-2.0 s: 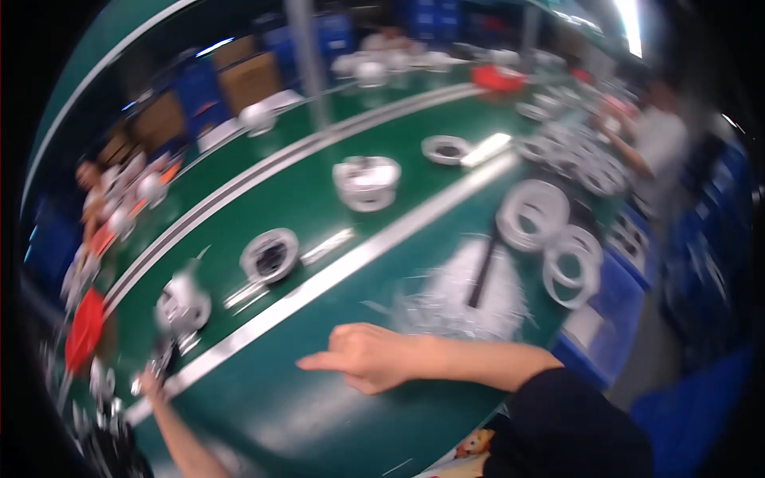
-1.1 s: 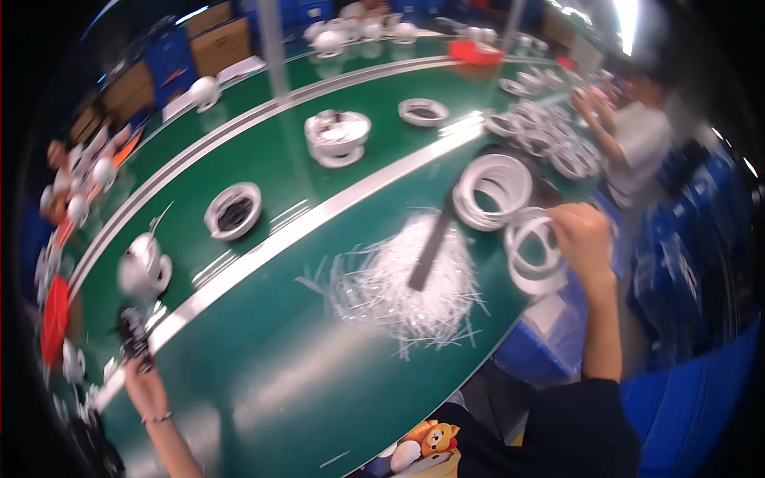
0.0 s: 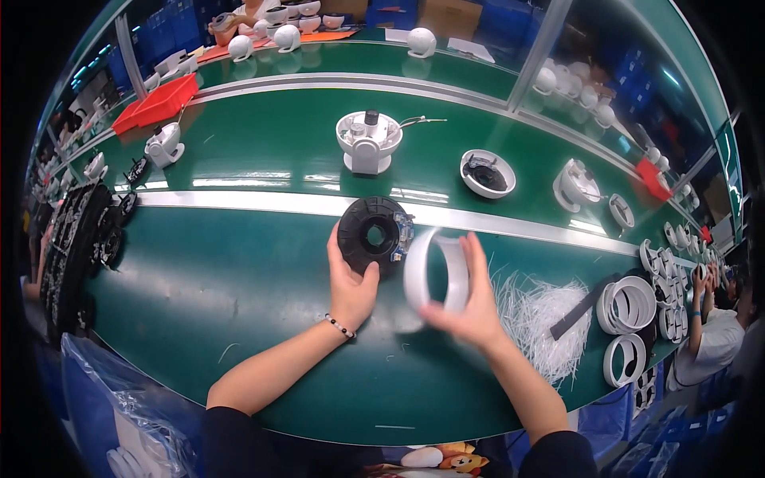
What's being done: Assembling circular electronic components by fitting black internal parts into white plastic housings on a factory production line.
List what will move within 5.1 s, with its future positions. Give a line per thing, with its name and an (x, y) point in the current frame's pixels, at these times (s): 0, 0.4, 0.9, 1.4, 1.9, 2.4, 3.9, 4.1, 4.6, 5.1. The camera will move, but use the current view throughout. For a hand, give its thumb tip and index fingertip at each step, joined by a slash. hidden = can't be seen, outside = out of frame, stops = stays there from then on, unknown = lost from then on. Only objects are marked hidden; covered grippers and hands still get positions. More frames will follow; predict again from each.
black round part with circuit board: (375, 235) (372, 255) (347, 272) (337, 274) (308, 261) (304, 150) (391, 153) stops
white plastic ring housing: (438, 275) (376, 254) (339, 268) (325, 271) (299, 258) (305, 147) (392, 152) stops
black round part with circuit board: hidden hidden hidden hidden hidden hidden (83, 233) (118, 217) (212, 222) (243, 244)
white plastic ring housing: (624, 360) (624, 360) (624, 360) (624, 360) (624, 360) (624, 360) (541, 263) (276, 264) (280, 316) (268, 305)
left hand: (375, 265)/(344, 220) (296, 220)/(375, 228) (297, 226)/(346, 232) (275, 224)/(332, 233) (267, 225)/(299, 222) (277, 133)/(297, 134) (107, 232)/(99, 231) (138, 205)/(133, 205) (249, 230)/(241, 209) (231, 227)/(230, 212)
right hand: (421, 309)/(475, 238) (366, 299)/(412, 209) (324, 311)/(358, 216) (304, 311)/(326, 220) (279, 300)/(306, 206) (434, 355)/(461, 310) (496, 271)/(499, 258) (281, 300)/(254, 273) (293, 368)/(264, 293) (277, 349)/(267, 255)

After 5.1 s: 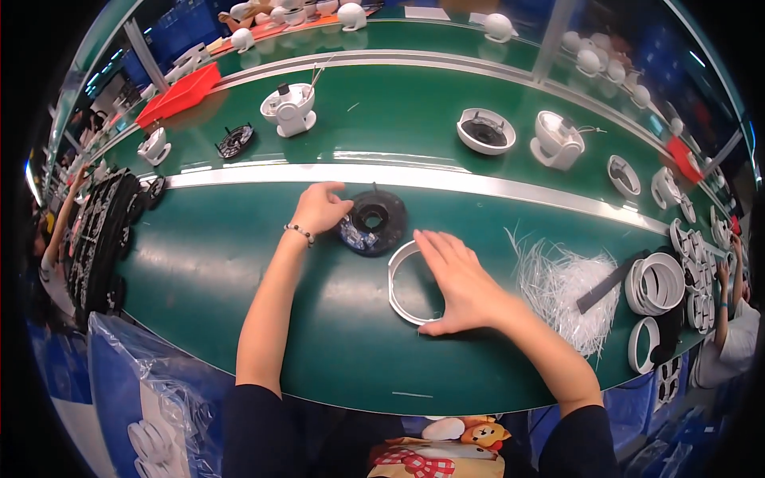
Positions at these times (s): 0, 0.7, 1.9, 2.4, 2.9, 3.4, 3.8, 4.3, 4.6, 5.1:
black round part with circuit board: (372, 222) (386, 185) (331, 219) (302, 215) (374, 151) (374, 117) stops
white plastic ring housing: (422, 282) (415, 201) (334, 219) (306, 215) (378, 150) (375, 116) stops
black round part with circuit board: (235, 142) (235, 142) (235, 142) (235, 142) (235, 142) (235, 142) (264, 142) (263, 173) (254, 207) (247, 205)
white plastic ring housing: (644, 345) (644, 345) (644, 345) (644, 345) (644, 345) (597, 355) (645, 361) (338, 293) (301, 280) (310, 218)
left hand: (349, 205)/(342, 190) (378, 206)/(370, 183) (299, 186)/(360, 189) (277, 190)/(328, 190) (354, 137)/(375, 136) (337, 134)/(325, 109) (253, 130)/(242, 122) (255, 167)/(258, 155) (250, 197)/(255, 188) (246, 201)/(251, 188)
right hand: (428, 325)/(423, 233) (422, 195)/(448, 188) (316, 258)/(364, 170) (287, 247)/(330, 171) (341, 256)/(377, 197) (576, 366)/(595, 367) (596, 384)/(600, 384) (320, 340)/(323, 308) (268, 319)/(273, 242) (253, 253)/(306, 175)

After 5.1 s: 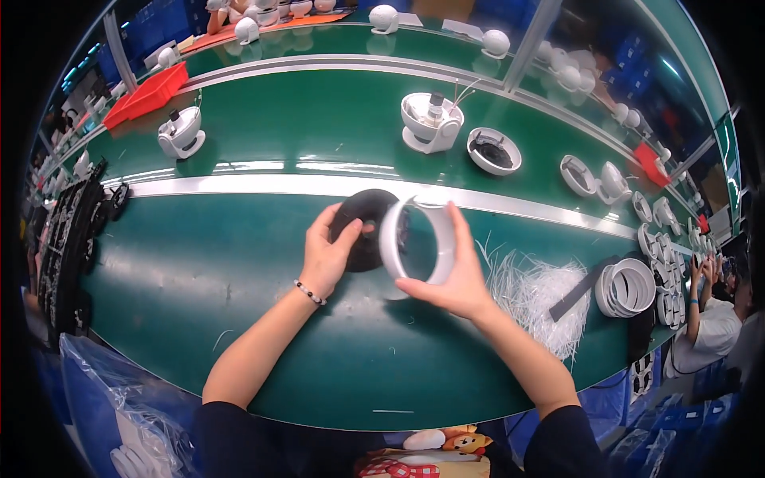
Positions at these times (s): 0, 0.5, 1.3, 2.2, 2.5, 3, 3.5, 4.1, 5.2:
black round part with circuit board: (368, 229) (331, 256) (292, 259) (287, 143) (306, 137) (329, 138) stops
white plastic ring housing: (418, 243) (326, 254) (285, 256) (289, 139) (308, 135) (341, 137) stops
black round part with circuit board: (118, 200) (118, 200) (118, 200) (118, 200) (118, 200) (118, 200) (110, 203) (182, 190) (264, 209)
white plastic ring housing: (629, 287) (629, 287) (629, 287) (629, 287) (629, 287) (593, 271) (468, 223) (275, 285) (257, 286)
left hand: (358, 223)/(358, 208) (299, 205)/(353, 212) (262, 206)/(315, 218) (258, 127)/(277, 124) (282, 121)/(287, 128) (92, 218)/(87, 214) (108, 208)/(96, 205) (154, 202)/(149, 195) (207, 216)/(210, 208)
right hand: (402, 287)/(453, 206) (328, 302)/(370, 201) (297, 304)/(306, 203) (378, 259)/(418, 191) (627, 290)/(634, 281) unknown

